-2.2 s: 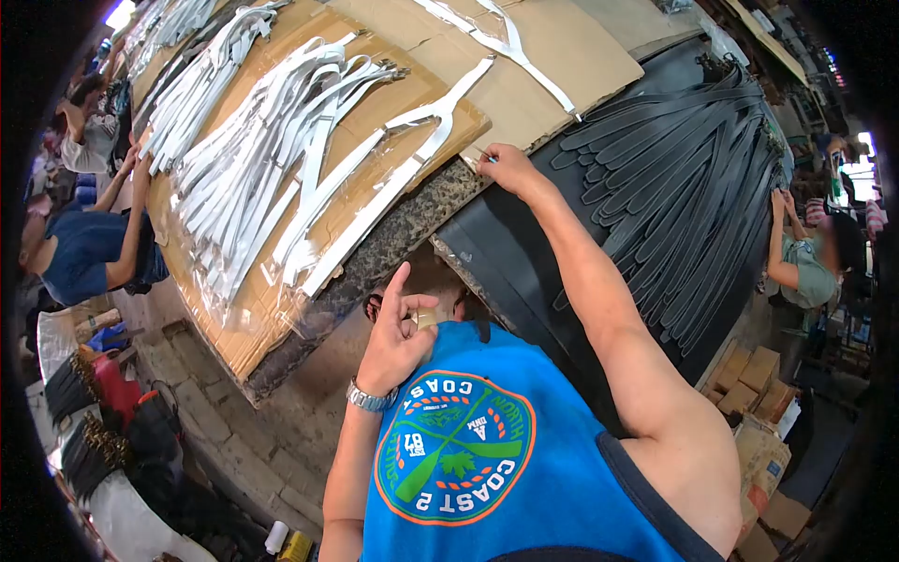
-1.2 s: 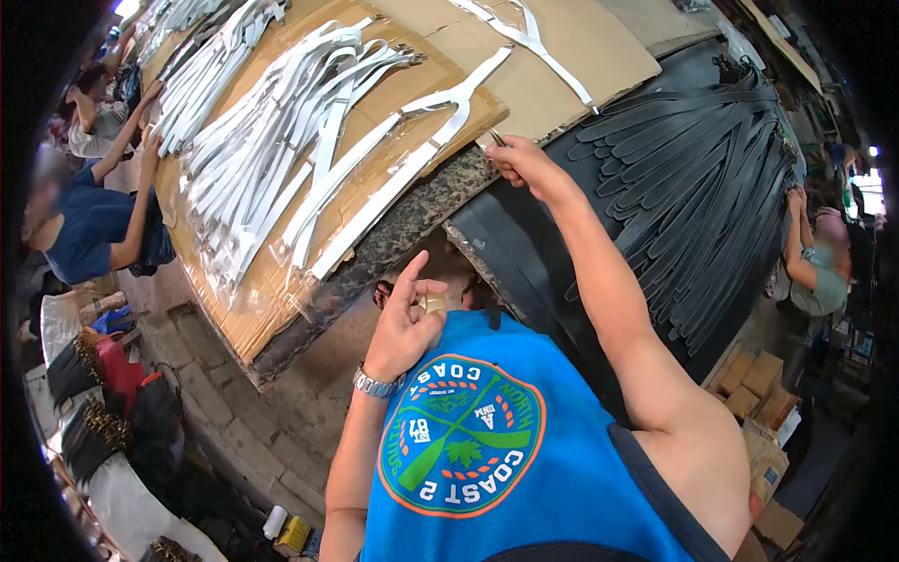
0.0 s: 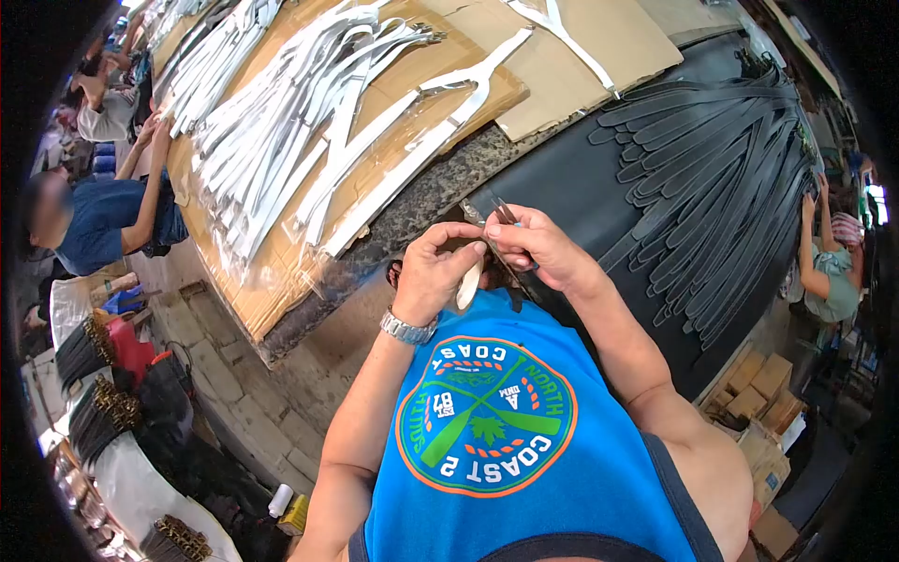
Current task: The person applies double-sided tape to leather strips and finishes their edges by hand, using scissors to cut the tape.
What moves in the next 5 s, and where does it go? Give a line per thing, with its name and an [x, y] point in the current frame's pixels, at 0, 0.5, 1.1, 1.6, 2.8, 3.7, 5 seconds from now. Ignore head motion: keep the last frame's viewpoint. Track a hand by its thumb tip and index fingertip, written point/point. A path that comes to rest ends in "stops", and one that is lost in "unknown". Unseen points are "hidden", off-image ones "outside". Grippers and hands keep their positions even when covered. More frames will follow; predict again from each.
roll of tape: [469, 282] [468, 279] [453, 289] [451, 292] [462, 279] [464, 285] [457, 278]
small blue-handled thread scissors: [507, 216] [511, 216] [516, 126] [514, 128] [486, 250] [490, 224] [488, 252]
left hand: [483, 248]/[484, 236] [484, 238]/[482, 236] [462, 253]/[460, 236] [464, 255]/[458, 233] [466, 289]/[440, 209] [460, 283]/[465, 255] [458, 268]/[460, 235]
right hand: [490, 228]/[492, 234] [491, 219]/[495, 214] [507, 132]/[513, 129] [512, 131]/[518, 125] [468, 254]/[471, 256] [472, 236]/[478, 243] [494, 254]/[490, 260]

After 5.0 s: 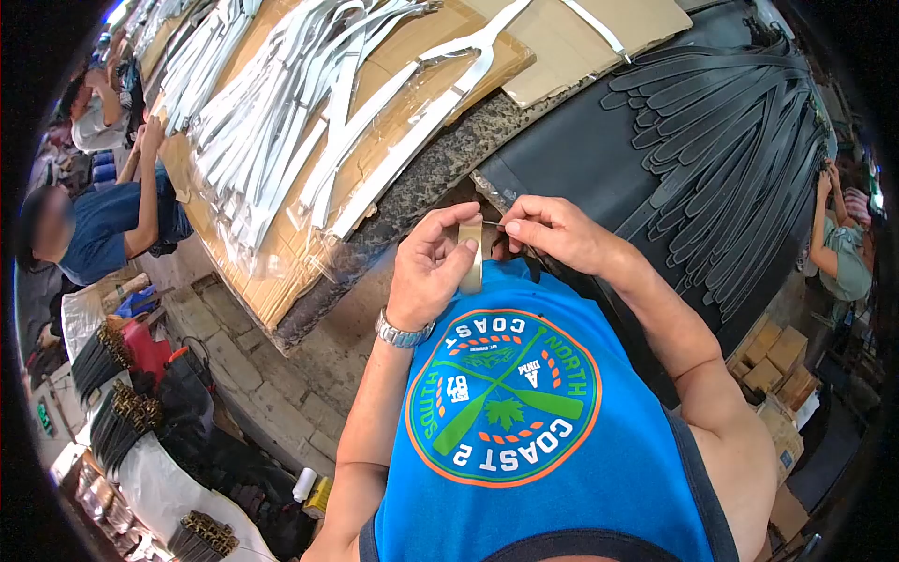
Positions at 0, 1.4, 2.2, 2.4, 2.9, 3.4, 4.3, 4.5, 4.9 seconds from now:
roll of tape: [471, 256] [478, 260] [488, 247] [491, 246] [487, 245] [483, 247] [480, 247] [477, 245] [471, 245]
small blue-handled thread scissors: [503, 226] hidden [511, 201] [522, 208] [527, 205] [528, 211] [635, 88] [627, 76] [596, 67]
left hand: [471, 245]/[472, 210] [480, 257]/[486, 229] [494, 259]/[476, 185] [491, 263]/[480, 186] [486, 259]/[479, 182] [483, 261]/[474, 182] [479, 255]/[461, 185] [478, 255]/[457, 182] [472, 255]/[451, 186]
right hand: [509, 228]/[505, 235] [500, 248]/[498, 249] [500, 216]/[497, 218] [503, 222]/[506, 225] [514, 222]/[512, 226] [508, 220]/[505, 221] [614, 83]/[619, 92] [609, 72]/[614, 79] [583, 73]/[585, 77]

